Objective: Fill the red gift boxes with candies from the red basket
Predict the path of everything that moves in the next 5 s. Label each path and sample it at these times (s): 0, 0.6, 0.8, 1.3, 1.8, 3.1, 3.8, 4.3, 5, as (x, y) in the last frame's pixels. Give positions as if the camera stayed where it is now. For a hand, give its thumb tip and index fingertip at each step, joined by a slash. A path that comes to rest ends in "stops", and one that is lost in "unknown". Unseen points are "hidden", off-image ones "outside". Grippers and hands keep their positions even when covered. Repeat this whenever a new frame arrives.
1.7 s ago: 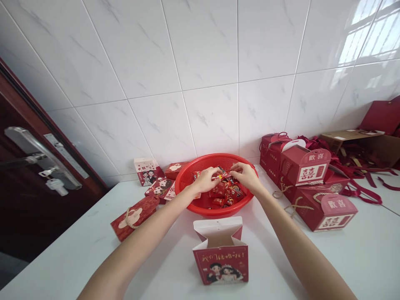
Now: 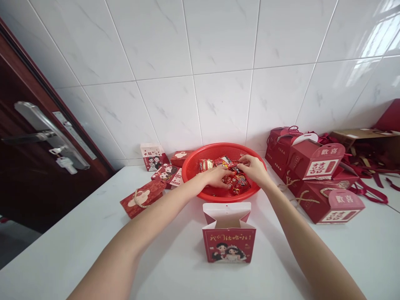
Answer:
left hand: (227, 186)/(233, 175) (218, 185)/(223, 177) (217, 188)/(221, 180) (218, 186)/(225, 175) (229, 174)/(235, 162) (220, 189)/(214, 185) unknown
right hand: (239, 165)/(238, 164) (239, 165)/(238, 164) (239, 165)/(238, 164) (239, 165)/(238, 165) (237, 165)/(238, 160) (237, 160)/(239, 162) (234, 154)/(236, 157) (229, 164)/(230, 157) (241, 157)/(245, 157)

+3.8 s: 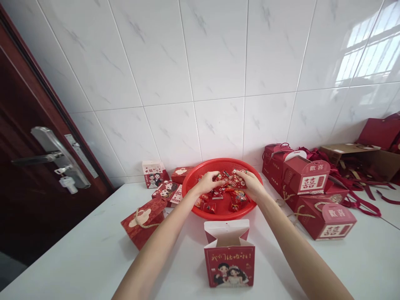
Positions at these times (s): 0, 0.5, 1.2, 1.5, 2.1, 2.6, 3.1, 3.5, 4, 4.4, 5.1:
right hand: (233, 170)/(234, 174) (228, 181)/(229, 174) (240, 174)/(243, 173) (236, 175)/(240, 173) (230, 176)/(232, 177) (232, 174)/(232, 175) (232, 174)/(233, 176) (236, 171)/(238, 173) (240, 168)/(241, 170) (240, 166)/(242, 169) (242, 165)/(245, 167)

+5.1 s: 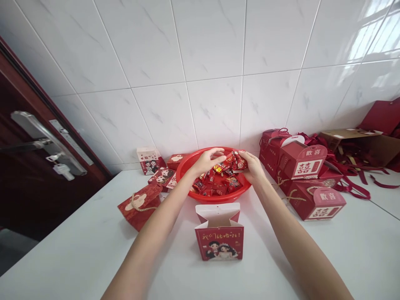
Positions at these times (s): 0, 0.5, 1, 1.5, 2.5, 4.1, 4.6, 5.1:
red gift box with wedding couple picture: (219, 234) (219, 234) (221, 236) (219, 238) (222, 236) (370, 184) (363, 192) (354, 202)
bunch of red candy packets: (238, 163) (234, 190) (214, 200) (204, 213) hidden hidden hidden hidden
left hand: (228, 158)/(225, 153) (212, 223)/(218, 212) (212, 229)/(216, 206) (213, 229)/(213, 216) (213, 230)/(221, 205) (222, 220)/(215, 226) (224, 223)/(217, 229) (161, 184)/(164, 180)
right hand: (236, 151)/(239, 153) (219, 184)/(234, 191) (204, 194)/(221, 201) (207, 201)/(207, 206) (233, 220)/(224, 187) (398, 175)/(388, 172) unknown

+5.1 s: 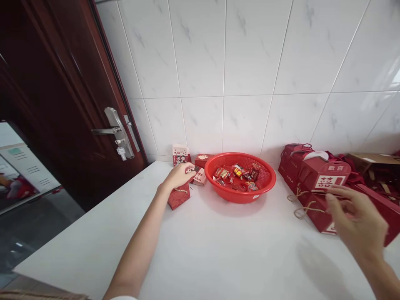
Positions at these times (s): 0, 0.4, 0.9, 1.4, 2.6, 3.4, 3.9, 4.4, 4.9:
cream and red gift box with cartoon faces: (198, 176) (198, 176) (190, 172) (188, 171) (243, 224) stops
small red gift box with cream top and twine: (179, 195) (165, 187) (156, 179) stops
pink and orange candy packet: hidden hidden hidden hidden hidden (239, 179) (242, 168) (252, 166) (259, 163)
left hand: (196, 171)/(197, 169) (181, 183)/(187, 171) (202, 179)/(204, 178) (178, 151)/(176, 158) (234, 193)/(234, 186) (242, 174)/(242, 170) (246, 164)/(238, 165) (238, 166)/(237, 171) (242, 195)/(254, 192)

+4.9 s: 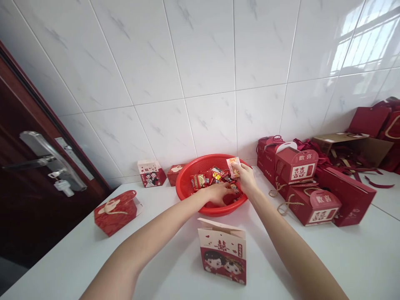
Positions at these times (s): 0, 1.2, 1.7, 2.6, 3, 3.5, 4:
left hand: (224, 206)/(237, 198) (222, 168)/(220, 162) (224, 169)/(222, 162) (212, 181)/(212, 182) (216, 177)/(214, 174) (222, 176)/(225, 171) (215, 181)/(217, 177)

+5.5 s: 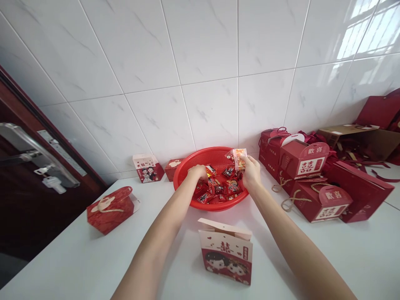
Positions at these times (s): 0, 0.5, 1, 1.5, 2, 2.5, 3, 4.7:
cream and red gift box with cartoon faces: (226, 253) (226, 253) (226, 253) (226, 253) (226, 253) (226, 253) (230, 249) (237, 270)
pink and orange candy packet: (240, 159) (239, 159) (239, 159) (228, 160) (217, 169) (257, 167) (259, 190) (266, 262)
red candy packet with black characters: hidden hidden (214, 165) (205, 166) (198, 180) (233, 187) (237, 213) (229, 266)
left hand: (207, 185)/(205, 179) (217, 183)/(214, 181) (221, 172)/(213, 168) (216, 165)/(212, 162) (204, 180)/(202, 163) (213, 231)/(220, 226) (223, 230)/(230, 237) outside/(247, 264)
right hand: (240, 157)/(242, 159) (239, 157)/(241, 159) (239, 156)/(240, 159) (226, 155)/(225, 160) (209, 180)/(216, 173) (248, 181)/(247, 173) (252, 204)/(246, 195) (257, 282)/(248, 263)

